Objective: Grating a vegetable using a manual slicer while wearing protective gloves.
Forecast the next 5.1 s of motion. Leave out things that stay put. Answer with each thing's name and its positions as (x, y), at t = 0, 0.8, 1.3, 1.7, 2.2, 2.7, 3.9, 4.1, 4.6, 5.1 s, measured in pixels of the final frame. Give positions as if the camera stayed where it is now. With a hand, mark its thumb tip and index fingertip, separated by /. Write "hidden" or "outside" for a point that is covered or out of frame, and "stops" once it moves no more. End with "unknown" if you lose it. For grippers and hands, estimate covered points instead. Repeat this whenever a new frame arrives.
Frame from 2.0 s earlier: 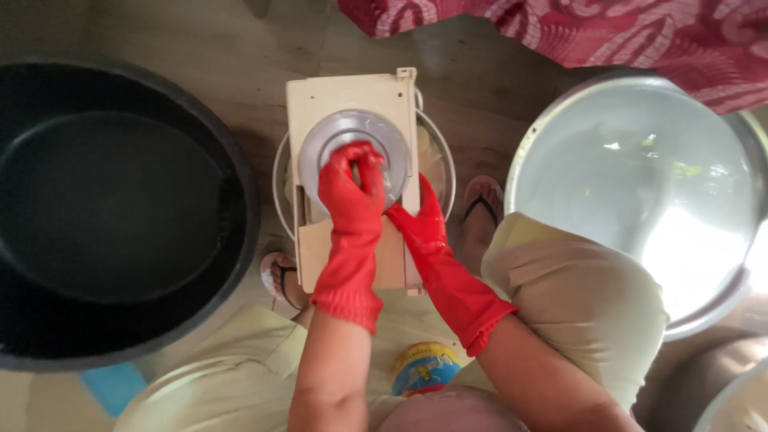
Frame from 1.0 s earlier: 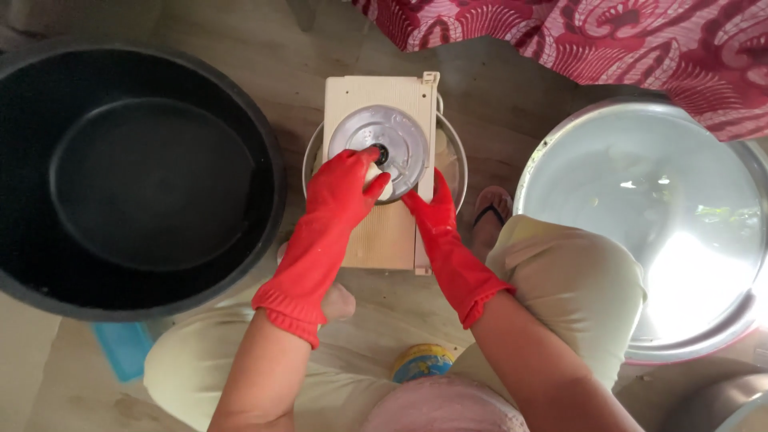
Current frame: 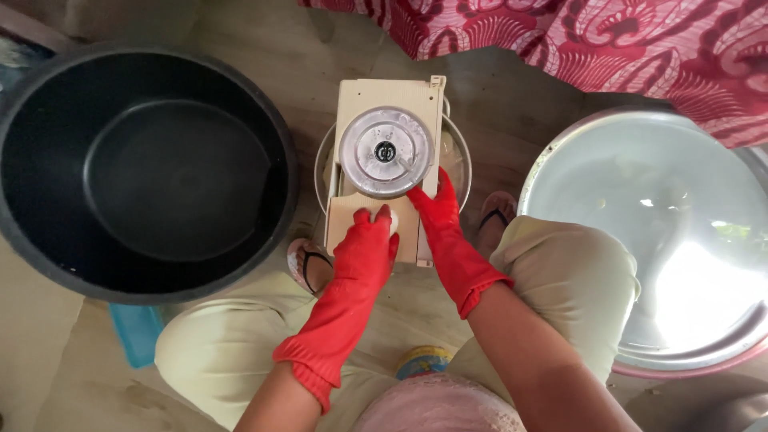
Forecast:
peeled potato chunk: (385, 221) (399, 178) (391, 223) (395, 181) (399, 167) (399, 157) (399, 184) (391, 211) (391, 228) (400, 175)
left hand: (394, 233)/(385, 206) (408, 189)/(398, 166) (397, 233)/(388, 205) (396, 193)/(390, 170) (398, 167)/(391, 158) (406, 171)/(393, 144) (407, 197)/(397, 166) (401, 221)/(392, 194) (403, 232)/(392, 205) (407, 181)/(404, 160)

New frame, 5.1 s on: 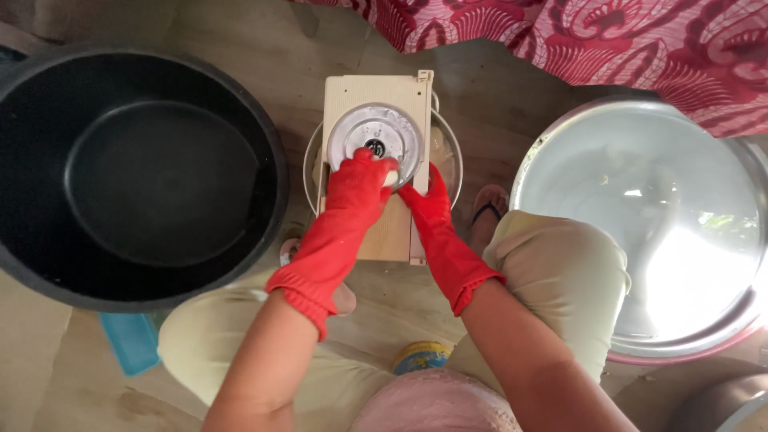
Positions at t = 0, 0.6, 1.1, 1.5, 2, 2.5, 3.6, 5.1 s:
beige mandoline slicer with metal disc: (374, 168) (375, 173) (377, 170) (376, 174) (379, 176) (353, 170) (352, 156) (350, 160)
peeled potato chunk: (388, 175) (374, 184) (370, 197) (367, 208) (362, 221) (318, 202) (320, 192) (321, 196)
left hand: (395, 181)/(392, 160) (390, 188)/(380, 163) (362, 168)/(367, 153) (369, 185)/(375, 165) (361, 190)/(345, 167) (345, 197)/(304, 171) (344, 185)/(310, 163) (346, 187)/(311, 167)
right hand: (401, 183)/(431, 166) (398, 186)/(429, 167) (397, 188)/(428, 169) (398, 188)/(430, 169) (397, 184)/(432, 167) (381, 200)/(405, 175) (391, 192)/(410, 163) (437, 161)/(452, 157)

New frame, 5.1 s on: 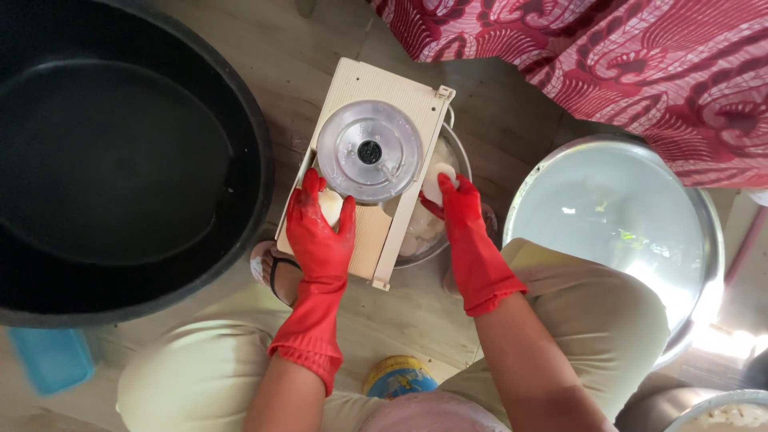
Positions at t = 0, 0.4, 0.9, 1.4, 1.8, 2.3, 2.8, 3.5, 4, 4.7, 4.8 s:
small bunch of potato slices: hidden hidden (437, 159) (441, 161) (444, 177) (442, 186) (434, 196) (432, 205) hidden hidden hidden
right hand: (438, 176)/(450, 172) (431, 185)/(437, 173) (425, 168)/(444, 173) (419, 164)/(437, 162) (429, 176)/(450, 176) (437, 178)/(452, 174) (429, 190)/(445, 187) (437, 191)/(435, 184) (427, 200)/(445, 177) (396, 180)/(401, 163) (428, 172)/(445, 172)

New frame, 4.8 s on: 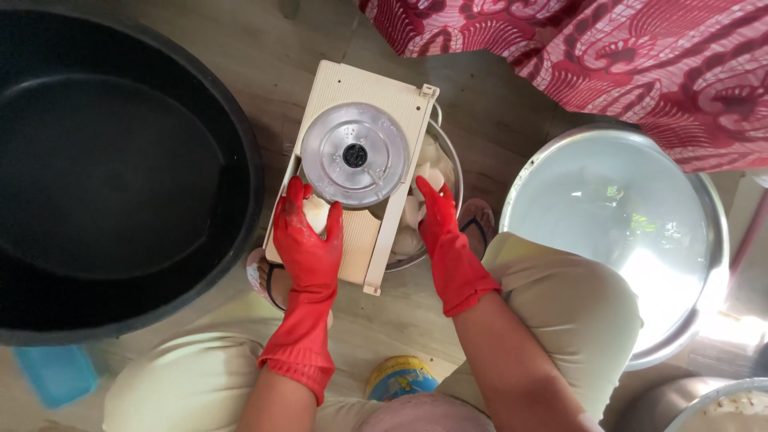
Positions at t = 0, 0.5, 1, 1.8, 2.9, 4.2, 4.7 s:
beige mandoline slicer with metal disc: (352, 175) (357, 181) (358, 181) (356, 181) (357, 177) (360, 179) (372, 186)
peeled potato chunk: (316, 214) (321, 216) (323, 216) (320, 216) (321, 215) (325, 218) (354, 228)
thin potato slice: (430, 179) (420, 203) (426, 195) hidden hidden hidden hidden
left hand: (345, 206)/(309, 182) (349, 208)/(311, 184) (349, 208)/(313, 184) (347, 209)/(309, 186) (349, 206)/(312, 182) (353, 210)/(314, 185) (376, 232)/(356, 196)
right hand: (419, 177)/(438, 176) (427, 192)/(434, 184) (423, 185)/(433, 186) (423, 193)/(433, 175) (394, 211)/(409, 197) (396, 223)/(416, 196) (378, 212)/(414, 185)

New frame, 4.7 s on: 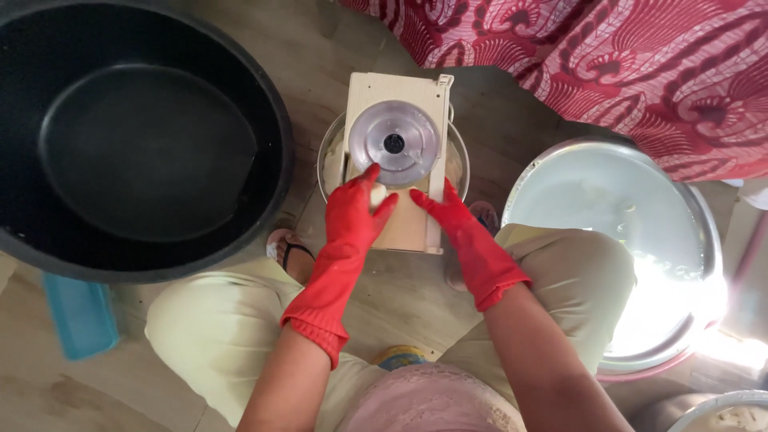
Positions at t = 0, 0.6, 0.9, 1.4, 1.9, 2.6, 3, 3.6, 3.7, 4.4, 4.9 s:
peeled potato chunk: (376, 196) (386, 203) (390, 201) (399, 204) (405, 187) (408, 161) (410, 174) (407, 157) (406, 169) (396, 215) (398, 213)
left hand: (395, 200)/(379, 168) (394, 215)/(381, 181) (394, 218)/(387, 178) (397, 220)/(401, 180) (399, 202)/(407, 163) (403, 179)/(411, 139) (401, 191)/(412, 154) (402, 175)/(410, 136) (399, 184)/(408, 145) (390, 228)/(404, 186) (392, 225)/(405, 183)
right hand: (397, 186)/(429, 170) (411, 174)/(451, 158) (411, 173)/(451, 159) (411, 171)/(449, 158) (418, 166)/(449, 158) stops

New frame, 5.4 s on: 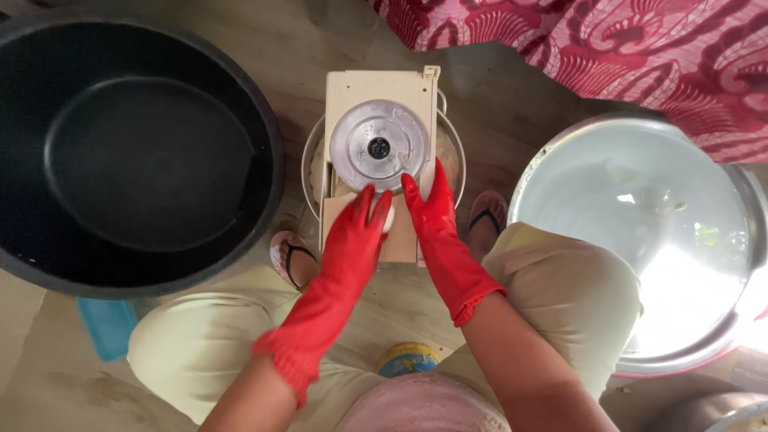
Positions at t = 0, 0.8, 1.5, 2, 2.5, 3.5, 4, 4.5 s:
peeled potato chunk: (384, 217) (387, 177) (374, 207) (378, 220) hidden hidden hidden hidden
left hand: (381, 227)/(388, 188) (385, 191)/(388, 150) (378, 221)/(362, 186) (383, 232)/(384, 203) (396, 197)/(405, 173) (393, 197)/(406, 170) (384, 159)/(391, 133) (387, 159)/(395, 135)
right hand: (402, 173)/(436, 161) (400, 174)/(434, 162) (399, 175)/(434, 161) (402, 174)/(437, 161) (401, 177)/(434, 163) (409, 170)/(437, 162) (409, 173)/(434, 162) (409, 188)/(436, 169)

